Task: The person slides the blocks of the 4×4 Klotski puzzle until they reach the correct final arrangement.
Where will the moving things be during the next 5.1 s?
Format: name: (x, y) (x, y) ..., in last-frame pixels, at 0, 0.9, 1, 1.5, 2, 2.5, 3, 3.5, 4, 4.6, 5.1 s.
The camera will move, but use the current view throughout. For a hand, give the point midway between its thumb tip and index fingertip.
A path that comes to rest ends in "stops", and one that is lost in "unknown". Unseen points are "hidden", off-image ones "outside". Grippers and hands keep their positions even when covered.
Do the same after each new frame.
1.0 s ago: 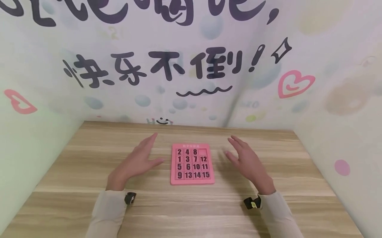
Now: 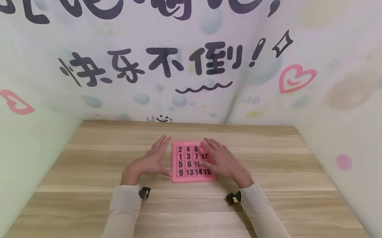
left hand: (172, 153) (176, 160) (176, 161) (176, 163) stops
right hand: (201, 151) (195, 155) stops

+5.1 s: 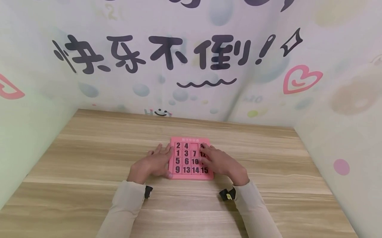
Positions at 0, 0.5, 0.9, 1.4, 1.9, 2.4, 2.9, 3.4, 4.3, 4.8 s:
right hand: (198, 153) (200, 152) (199, 153) (192, 153) (185, 152) unknown

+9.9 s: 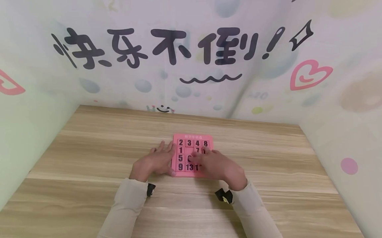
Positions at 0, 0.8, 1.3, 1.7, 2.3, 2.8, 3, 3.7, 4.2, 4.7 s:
pink number 6 tile: (190, 159) (189, 158) (189, 156) (190, 155) (190, 153) stops
right hand: (192, 162) (193, 166) (192, 165) (190, 164) (190, 161) (190, 159) (191, 157) (197, 158) (201, 163) (201, 164)

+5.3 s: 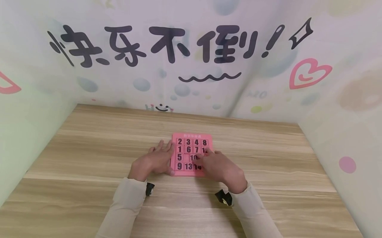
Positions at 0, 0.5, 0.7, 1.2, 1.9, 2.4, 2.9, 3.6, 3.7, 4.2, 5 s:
right hand: (196, 164) (195, 164) (194, 164) (192, 164) (192, 164) (195, 163) (205, 163) (201, 164) (201, 164) (200, 164) (198, 166)

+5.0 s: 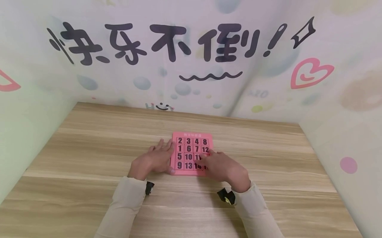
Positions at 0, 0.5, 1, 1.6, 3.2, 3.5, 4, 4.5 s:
right hand: (198, 165) (197, 165) (200, 159) (203, 152) (206, 159) stops

